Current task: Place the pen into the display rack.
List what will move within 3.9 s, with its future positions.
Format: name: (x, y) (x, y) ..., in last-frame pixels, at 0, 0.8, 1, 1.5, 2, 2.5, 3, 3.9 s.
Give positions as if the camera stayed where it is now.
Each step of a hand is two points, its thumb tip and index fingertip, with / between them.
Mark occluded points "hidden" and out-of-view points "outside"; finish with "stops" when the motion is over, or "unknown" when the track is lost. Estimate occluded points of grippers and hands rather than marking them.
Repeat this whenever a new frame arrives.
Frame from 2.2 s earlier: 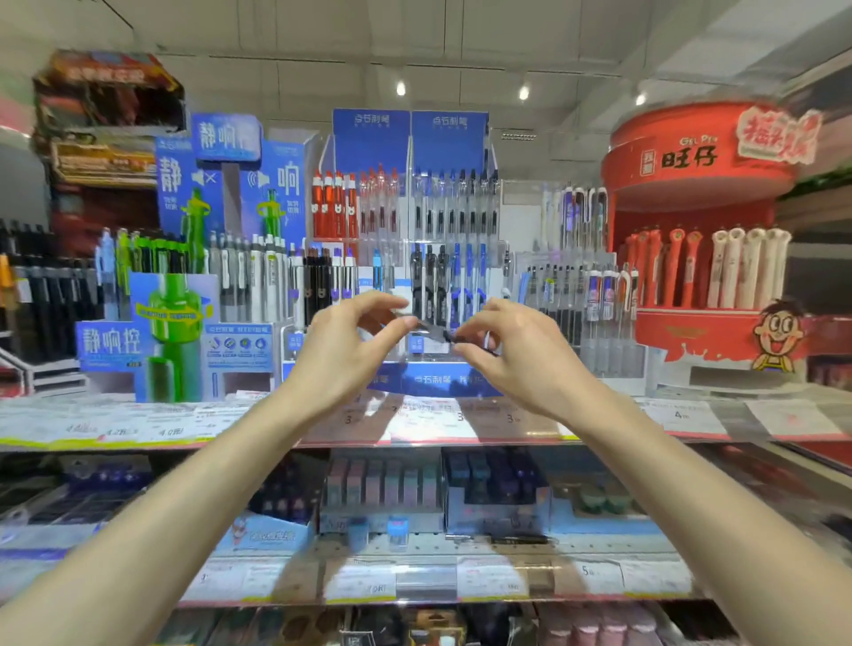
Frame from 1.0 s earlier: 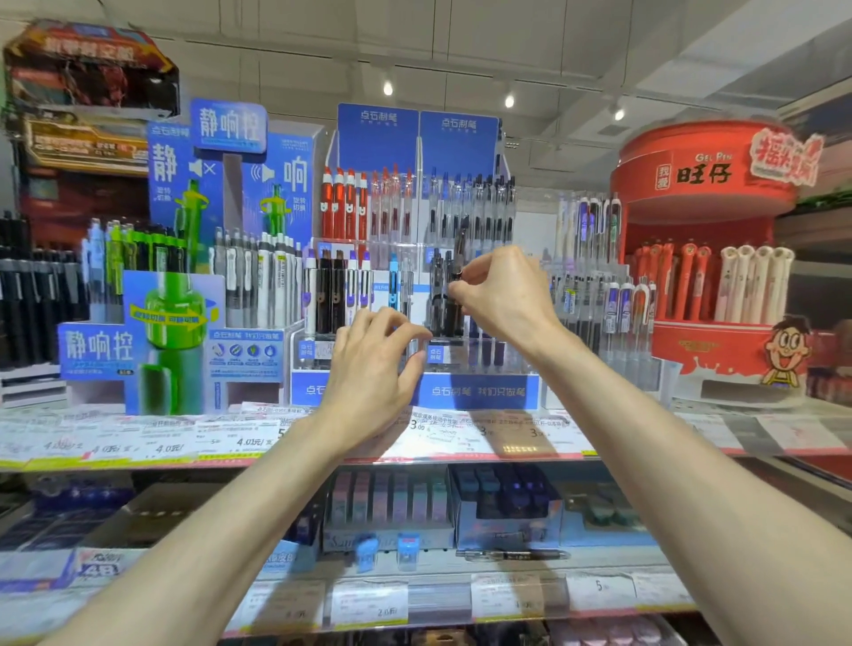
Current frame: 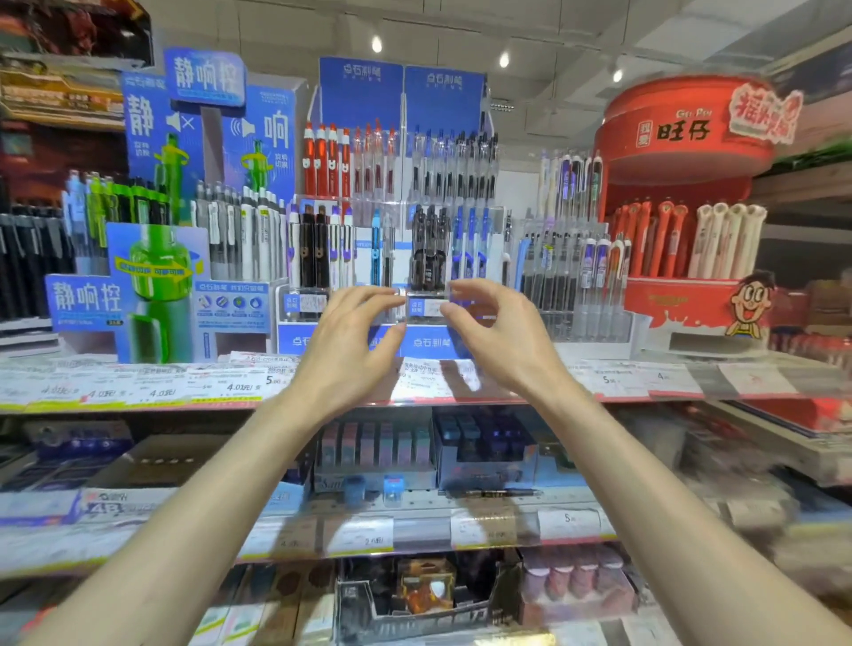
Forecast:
left hand: (403, 322)/(404, 296) (439, 603)/(433, 565) (452, 590)/(445, 558) (454, 494)/(451, 476) (446, 479)/(445, 488) (445, 480)/(448, 499) (456, 477)/(450, 487) (475, 473)/(470, 480)
right hand: (444, 301)/(449, 282) (570, 610)/(581, 575) (584, 604)/(590, 576) (565, 500)/(567, 493) (535, 488)/(542, 500) (529, 495)/(551, 489) (528, 470)/(534, 480) (503, 499)/(501, 498)

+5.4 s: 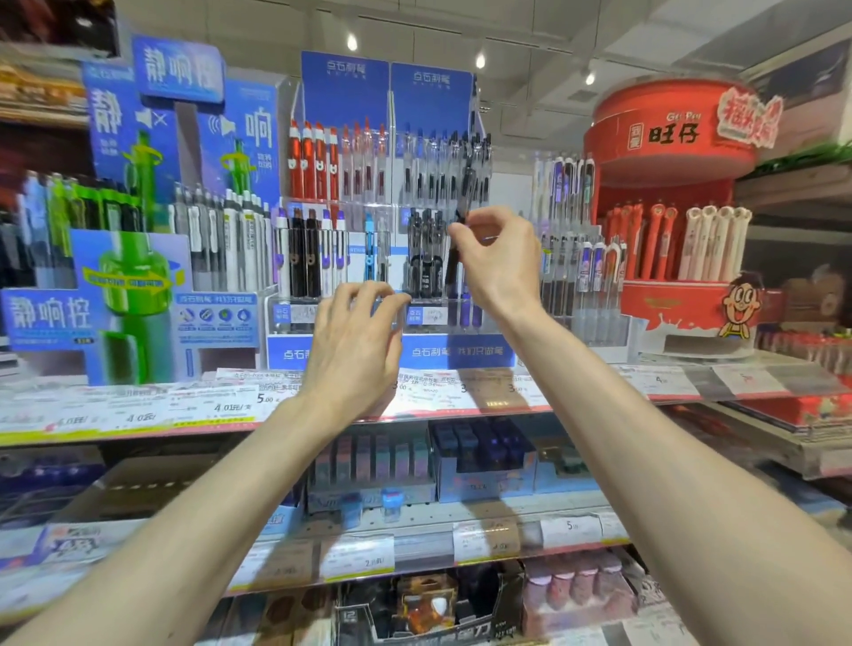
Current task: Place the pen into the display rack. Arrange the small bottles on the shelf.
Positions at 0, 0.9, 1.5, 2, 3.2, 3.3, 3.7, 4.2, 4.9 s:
small blue bottle: (391, 502) (391, 502) (391, 502) (391, 502) (391, 502) (391, 502) (391, 502) (390, 500) (426, 479)
left hand: (392, 331)/(399, 297) (393, 330)/(398, 296) (393, 332)/(398, 297) (398, 358)/(398, 321) (405, 550)/(405, 535) (402, 546)/(403, 538) (370, 529)/(368, 526) (353, 515)/(342, 493) (368, 505)/(358, 475)
right hand: (455, 218)/(462, 215) (440, 242)/(460, 233) (439, 231)/(443, 204) (455, 300)/(465, 268) (528, 533)/(526, 527) (525, 525)/(526, 529) (498, 507)/(501, 513) (371, 493)/(395, 484) (435, 473)/(426, 453)

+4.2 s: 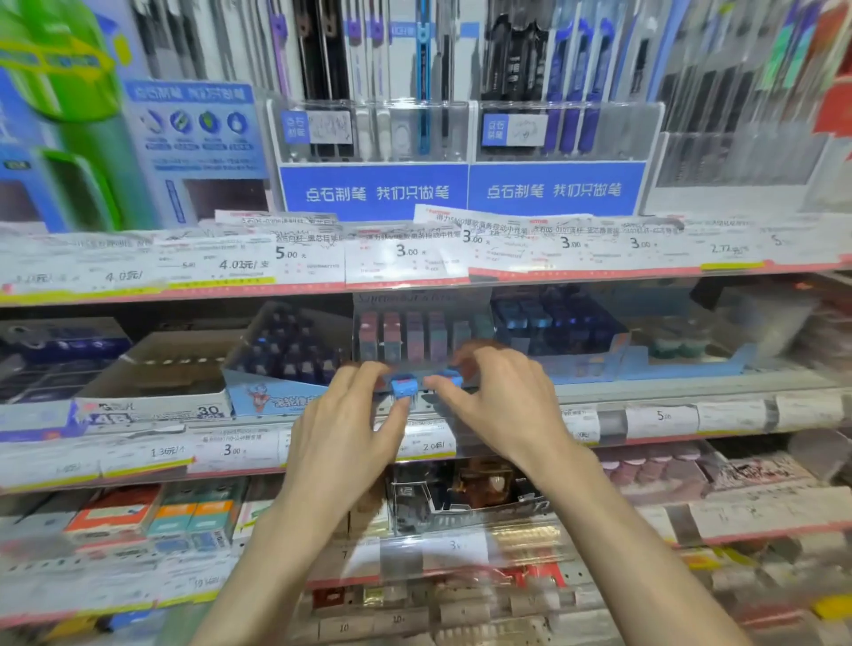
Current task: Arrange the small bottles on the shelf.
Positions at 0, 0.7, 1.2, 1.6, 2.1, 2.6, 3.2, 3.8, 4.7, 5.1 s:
small blue bottle: (449, 382) (495, 361) (561, 340) (542, 333) (527, 327) (517, 329) (521, 322) hidden hidden hidden
small blue bottle: (405, 388) (405, 388) hidden hidden hidden hidden hidden (405, 386) (414, 393) (444, 367)
left hand: (409, 397)/(393, 373) (426, 387)/(411, 354) (476, 359)/(488, 322) (472, 363)/(487, 325) (471, 361)/(485, 324) (471, 361)/(489, 322) (449, 364)/(442, 372) (349, 394)/(343, 377) (357, 398)/(356, 376) (366, 382)/(357, 370)
right hand: (428, 375)/(454, 365) (508, 354)/(496, 331) (569, 335)/(559, 313) (537, 321)/(541, 330) (539, 324)/(534, 319) (533, 339)/(522, 339) (540, 328)/(535, 316) (383, 391)/(413, 371) (416, 383)/(405, 380) (445, 365)/(435, 350)

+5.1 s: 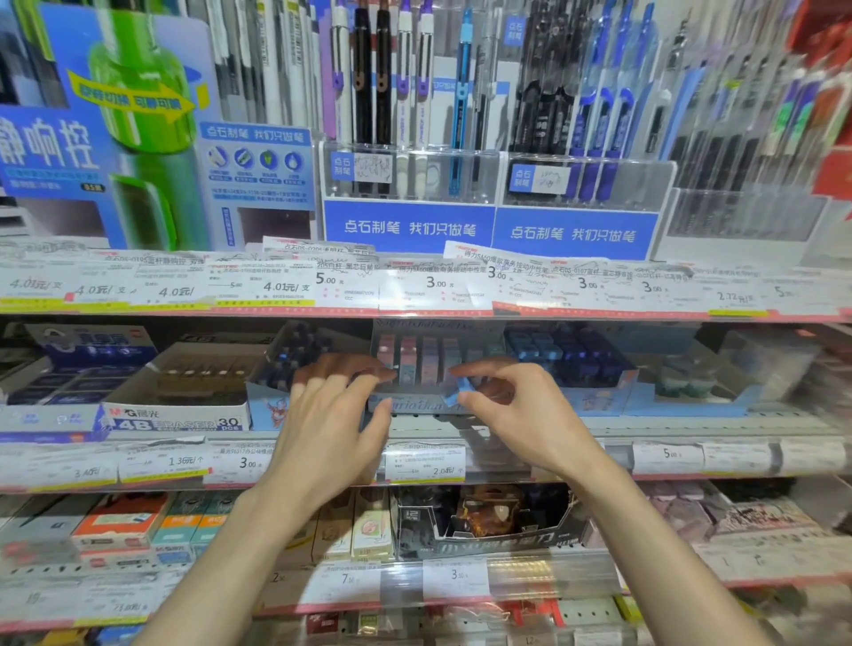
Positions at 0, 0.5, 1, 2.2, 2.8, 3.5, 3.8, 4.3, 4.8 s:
small blue bottle: (459, 393) (594, 358) (579, 355) (558, 363) hidden hidden hidden hidden hidden
left hand: (383, 403)/(375, 391) (512, 385)/(493, 403) (517, 389)/(530, 364) (518, 390)/(528, 363) (522, 387)/(529, 363) (527, 390)/(517, 388) (517, 453)/(516, 417) (498, 604)/(493, 558) (428, 631)/(440, 598)
right hand: (462, 391)/(452, 376) (592, 365)/(583, 346) (573, 360)/(569, 351) (568, 372)/(562, 359) (570, 372)/(561, 360) (591, 392)/(592, 369) (613, 461)/(622, 420) (603, 608)/(608, 568) (515, 637)/(516, 602)

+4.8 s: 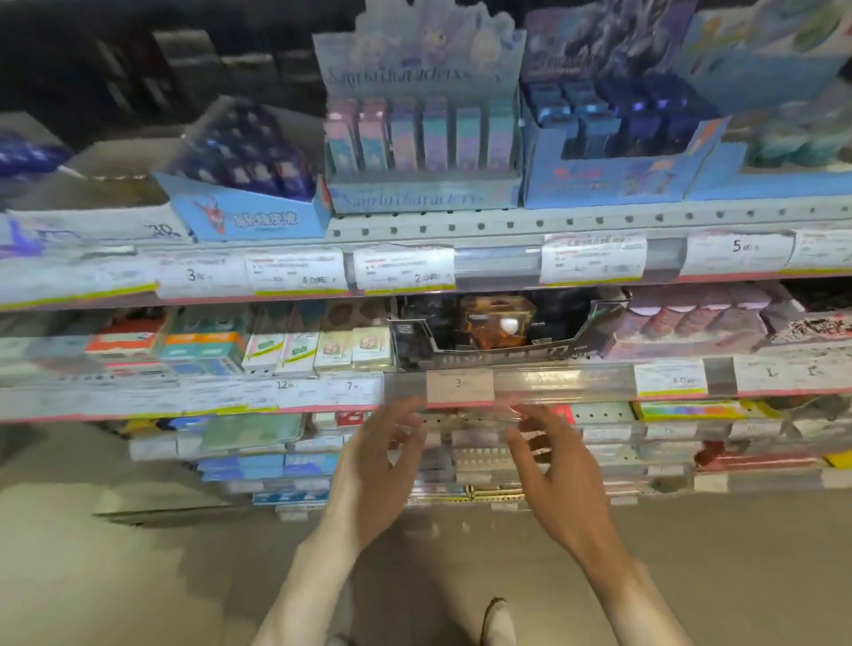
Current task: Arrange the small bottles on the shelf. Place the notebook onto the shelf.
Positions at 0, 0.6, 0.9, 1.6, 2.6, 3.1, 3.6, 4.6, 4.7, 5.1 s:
green floral notebook: (253, 432) (253, 432) (253, 432) (250, 431) (240, 461) (258, 493) (362, 514) outside outside outside
left hand: (421, 427)/(430, 402) (172, 440)/(176, 418) (134, 446)/(142, 426) (206, 427)/(205, 421) (203, 456)/(208, 446) (213, 495)/(219, 485) (305, 508)/(298, 508) outside outside outside
right hand: (508, 433)/(513, 406) (263, 450)/(282, 436) (237, 444)/(243, 438) (299, 425)/(309, 423) (274, 454)/(282, 450) (286, 532)/(288, 532) (396, 556)/(408, 555) outside outside outside

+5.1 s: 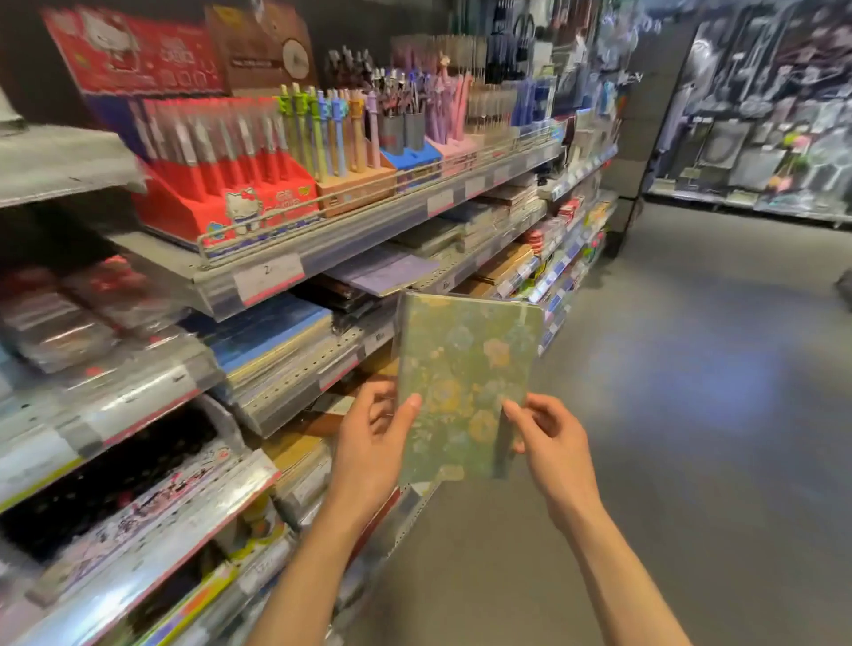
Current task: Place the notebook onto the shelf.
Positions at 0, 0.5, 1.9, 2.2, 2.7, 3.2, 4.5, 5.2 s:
green floral notebook: (466, 389) (509, 312) (456, 244) (461, 234) (444, 233) (434, 237) stops
left hand: (418, 395)/(411, 390) (490, 314)/(483, 317) (481, 248)/(439, 239) (474, 238)/(439, 231) (453, 233)/(423, 227) (439, 234)/(417, 233) (425, 356)/(414, 348) (384, 342)/(362, 329)
right hand: (506, 404)/(514, 398) (546, 311)/(547, 310) (467, 213)/(463, 218) (488, 221)/(473, 207) (471, 222)/(463, 210) (456, 222)/(453, 215) (470, 336)/(460, 327) (445, 316)/(438, 298)

